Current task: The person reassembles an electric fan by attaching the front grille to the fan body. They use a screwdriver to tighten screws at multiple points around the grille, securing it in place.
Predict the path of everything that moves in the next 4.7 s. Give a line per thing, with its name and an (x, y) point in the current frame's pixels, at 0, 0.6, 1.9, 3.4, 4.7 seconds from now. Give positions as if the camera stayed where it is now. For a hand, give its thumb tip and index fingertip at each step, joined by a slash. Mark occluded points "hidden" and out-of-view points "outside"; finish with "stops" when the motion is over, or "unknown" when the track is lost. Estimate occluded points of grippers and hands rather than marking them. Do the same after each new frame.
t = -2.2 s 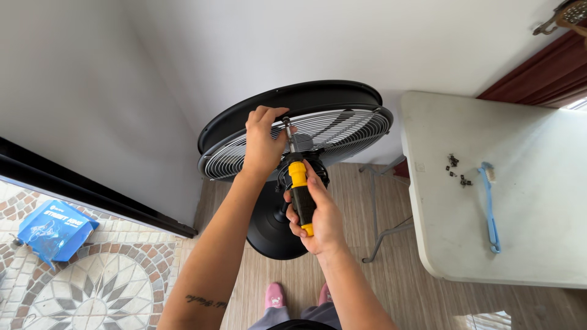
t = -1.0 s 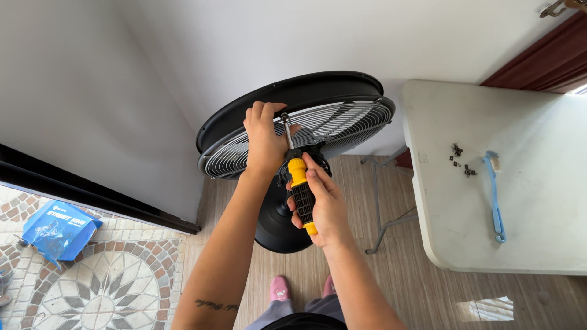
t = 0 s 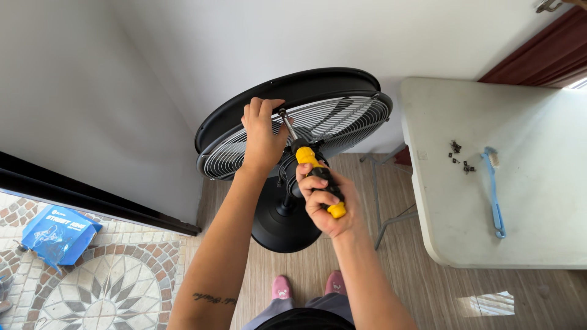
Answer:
yellow and black screwdriver: (311, 165) (332, 170) (448, 201) (449, 208) (449, 208)
small black screw: hidden hidden hidden (425, 174) (462, 174)
left hand: (289, 121)/(282, 103) (290, 133)/(288, 93) (431, 179)/(440, 162) (436, 171)/(435, 160) (451, 168)/(455, 169)
right hand: (322, 164)/(306, 161) (346, 167)/(331, 144) (444, 212)/(450, 190) (427, 175)/(428, 173) (473, 175)/(469, 170)

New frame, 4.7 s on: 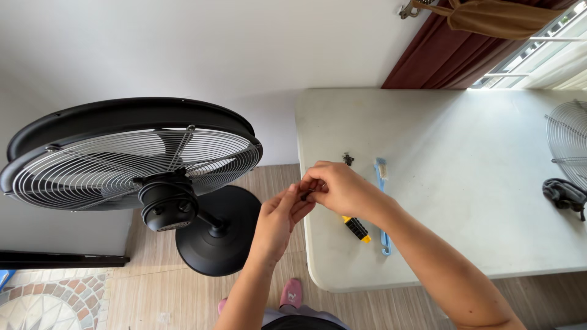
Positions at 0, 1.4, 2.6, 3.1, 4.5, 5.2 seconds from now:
yellow and black screwdriver: (351, 223) hidden (351, 209) (350, 215) (153, 270) (139, 260)
small black screw: (305, 194) (312, 194) (326, 211) (316, 215) (119, 272) (100, 272)
left hand: (292, 189)/(309, 186) (305, 201)/(309, 183) (321, 211)/(325, 207) (312, 215)/(315, 213) (123, 274)/(128, 270) (102, 275)/(107, 269)
right hand: (311, 196)/(308, 190) (314, 198)/(309, 180) (340, 205)/(339, 196) (348, 224)/(350, 205) (111, 276)/(117, 267) (98, 274)/(103, 262)

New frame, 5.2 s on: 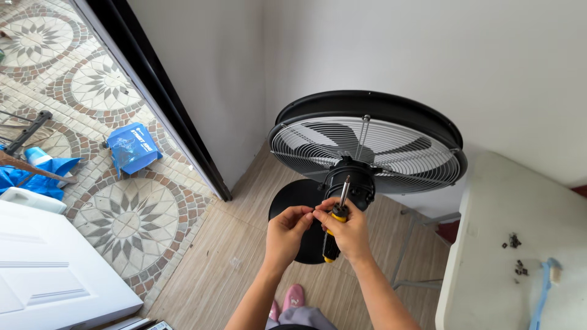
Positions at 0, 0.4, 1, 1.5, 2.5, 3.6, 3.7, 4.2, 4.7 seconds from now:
yellow and black screwdriver: (337, 220) (336, 220) (307, 215) (286, 217) (299, 213) (308, 209) (310, 208) (316, 211) (320, 214)
small black screw: (313, 211) (315, 209) (265, 181) (240, 172) (263, 180) (286, 147) (291, 141) (296, 127) (295, 125)
left hand: (311, 214)/(311, 210) (310, 217)/(312, 210) (261, 185)/(263, 183) (236, 175)/(238, 172) (261, 183)/(262, 180) (283, 151)/(283, 145) (287, 143)/(289, 137) (294, 130)/(294, 126) (293, 126)/(292, 125)
right hand: (317, 213)/(322, 206) (319, 210)/(322, 204) (311, 194)/(309, 196) (284, 203)/(282, 196) (294, 204)/(294, 196) (300, 199)/(303, 193) (301, 199)/(304, 193) (304, 202)/(308, 196) (310, 205)/(313, 199)

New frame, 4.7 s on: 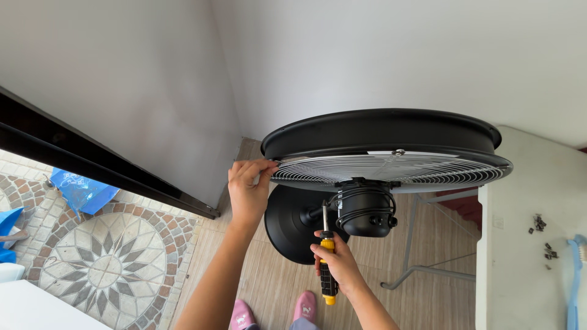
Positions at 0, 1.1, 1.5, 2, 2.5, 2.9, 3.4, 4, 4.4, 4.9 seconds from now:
yellow and black screwdriver: (327, 253) (312, 240) (307, 240) (299, 234) (301, 226) (299, 225) (300, 226) (290, 230) (286, 229) (288, 225)
left hand: (275, 166)/(274, 164) (276, 173)/(273, 159) (273, 176)/(270, 165) (263, 177)/(274, 170) (261, 175)/(274, 167) (268, 175)/(275, 167) (269, 176)/(276, 168) (268, 173)/(267, 166) (268, 173)/(261, 166) (269, 172)/(260, 166)
right hand: (313, 247)/(315, 235) (307, 242)/(303, 223) (299, 247)/(298, 229) (297, 256)/(298, 223) (301, 248)/(300, 216) (300, 248)/(300, 216) (300, 249)/(299, 219) (303, 235)/(294, 219) (276, 248)/(290, 229) (300, 234)/(292, 222)

